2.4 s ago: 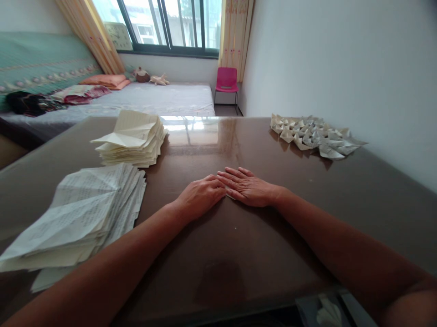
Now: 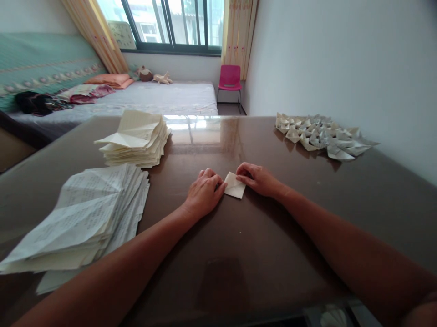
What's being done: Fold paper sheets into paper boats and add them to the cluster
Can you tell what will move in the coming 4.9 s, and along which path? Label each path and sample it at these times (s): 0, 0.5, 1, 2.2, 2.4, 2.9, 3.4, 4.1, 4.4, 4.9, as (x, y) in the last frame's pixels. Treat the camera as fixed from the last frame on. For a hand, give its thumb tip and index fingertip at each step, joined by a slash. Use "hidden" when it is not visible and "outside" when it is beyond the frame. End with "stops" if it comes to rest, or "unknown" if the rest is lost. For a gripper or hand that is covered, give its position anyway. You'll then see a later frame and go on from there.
folded cream paper: (234, 185) (235, 186) (236, 187) (234, 186) (233, 187) (236, 187) (237, 187) (236, 193) (234, 192) (232, 175)
left hand: (226, 184)/(221, 188) (228, 184)/(219, 190) (230, 188)/(231, 188) (219, 197)/(221, 196) (218, 198)/(219, 199) (233, 198)/(238, 182) (233, 197)/(237, 183) (228, 189)/(229, 191) (228, 189)/(233, 175) (225, 182)/(223, 181)
right hand: (238, 178)/(238, 177) (238, 178)/(237, 178) (242, 179)/(239, 177) (250, 187)/(232, 185) (251, 188)/(234, 185) (250, 186)/(232, 181) (249, 187)/(245, 186) (241, 186)/(241, 183) (241, 188)/(234, 180) (233, 188)/(235, 176)

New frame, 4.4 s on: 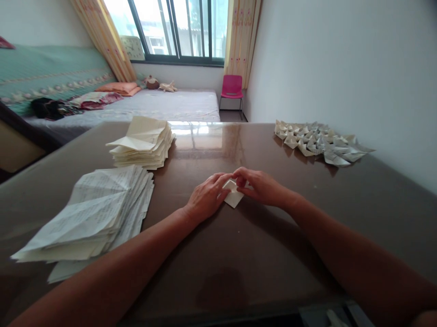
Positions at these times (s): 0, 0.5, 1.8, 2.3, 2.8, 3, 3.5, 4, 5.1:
folded cream paper: (233, 193) (232, 178) (226, 184) (227, 184) (226, 184) (227, 184) (226, 185) (229, 186) (224, 184)
left hand: (228, 190)/(232, 177) (225, 184)/(223, 183) (220, 191)/(219, 195) (220, 184)/(215, 189) (221, 182)/(213, 188) (222, 183)/(213, 189) (221, 184)/(215, 185) (224, 193)/(231, 186) (220, 197)/(226, 185)
right hand: (240, 190)/(234, 182) (233, 189)/(234, 179) (237, 190)/(231, 189) (236, 184)/(238, 187) (235, 184)/(240, 186) (234, 184)/(240, 186) (234, 184)/(240, 186) (235, 185)/(242, 184) (237, 196)/(224, 187)

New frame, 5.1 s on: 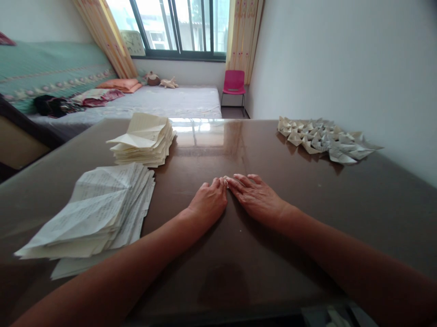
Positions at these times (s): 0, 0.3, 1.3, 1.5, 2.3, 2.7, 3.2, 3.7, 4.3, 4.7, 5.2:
folded cream paper: (226, 182) (228, 183) (230, 183) (229, 182) (230, 179) (227, 177) (229, 185) (231, 186) (232, 186) stops
left hand: (222, 195)/(228, 183) (218, 196)/(219, 192) (224, 190)/(221, 191) (223, 191)/(221, 191) (224, 180)/(225, 179) (228, 182)/(226, 179) (231, 186)/(227, 183) (230, 188)/(229, 183) (231, 190)/(230, 184) (231, 187)/(230, 180) (228, 190)/(229, 184)
right hand: (239, 195)/(226, 185) (243, 195)/(237, 187) (238, 189)/(237, 185) (237, 188)/(237, 186) (235, 179)/(237, 174) (231, 186)/(226, 177) (232, 190)/(225, 178) (235, 192)/(225, 179) (236, 190)/(227, 180) (235, 187)/(230, 182) (236, 190)/(231, 183)

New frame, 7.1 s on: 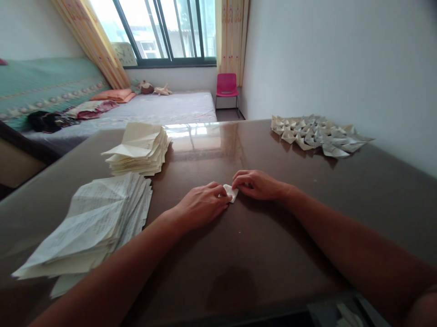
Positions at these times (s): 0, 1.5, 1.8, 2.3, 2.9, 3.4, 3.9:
left hand: (227, 206)/(234, 203) (225, 200)/(230, 204) (231, 201)/(230, 204) (229, 202)/(229, 205) (230, 207)/(229, 207) (232, 204)/(231, 206) (225, 193)/(229, 197)
right hand: (242, 189)/(231, 191) (241, 188)/(229, 197) (240, 190)/(231, 197) (237, 190)/(230, 193) (226, 190)/(225, 187) stops

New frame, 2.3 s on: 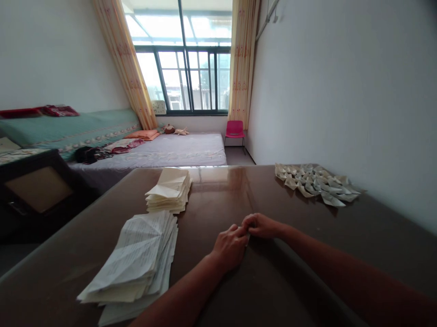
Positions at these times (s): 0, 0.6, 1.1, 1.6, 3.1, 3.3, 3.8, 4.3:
folded cream paper: (246, 236) (241, 233) (242, 232) (244, 235) (241, 214) stops
left hand: (244, 245)/(245, 248) (245, 250)/(245, 250) (248, 247)/(246, 249) (241, 236)/(244, 240) (239, 212)/(242, 212) stops
right hand: (251, 232)/(245, 235) (242, 232)/(240, 229) (243, 232)/(243, 231) (243, 231)/(241, 228) (245, 212)/(244, 214) stops

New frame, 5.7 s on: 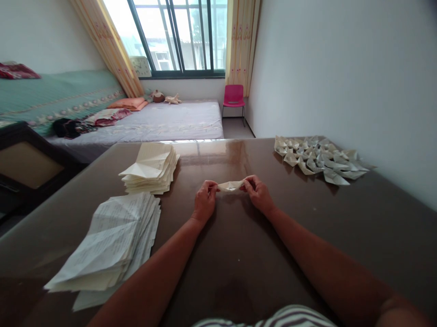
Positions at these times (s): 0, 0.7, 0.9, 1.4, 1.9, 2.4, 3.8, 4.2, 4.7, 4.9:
folded cream paper: (231, 186) (230, 194) (229, 194) (234, 191) (234, 193) (232, 190) (232, 194) (233, 194) (232, 196) (231, 191)
left hand: (217, 186)/(217, 187) (223, 191)/(225, 190) (222, 189)/(224, 190) (223, 190)/(226, 190) (231, 199)/(230, 193) (229, 194)/(224, 188) (231, 197)/(229, 201) (231, 199)/(230, 199) (226, 197)/(226, 197) (228, 202)/(225, 190)
right hand: (244, 182)/(243, 183) (232, 202)/(228, 193) (233, 199)/(233, 197) (237, 197)/(239, 183) (235, 198)/(235, 182) (236, 194)/(239, 176) (235, 194)/(235, 196) (236, 194)/(237, 193) (238, 193)/(238, 194) (239, 195)/(236, 186)

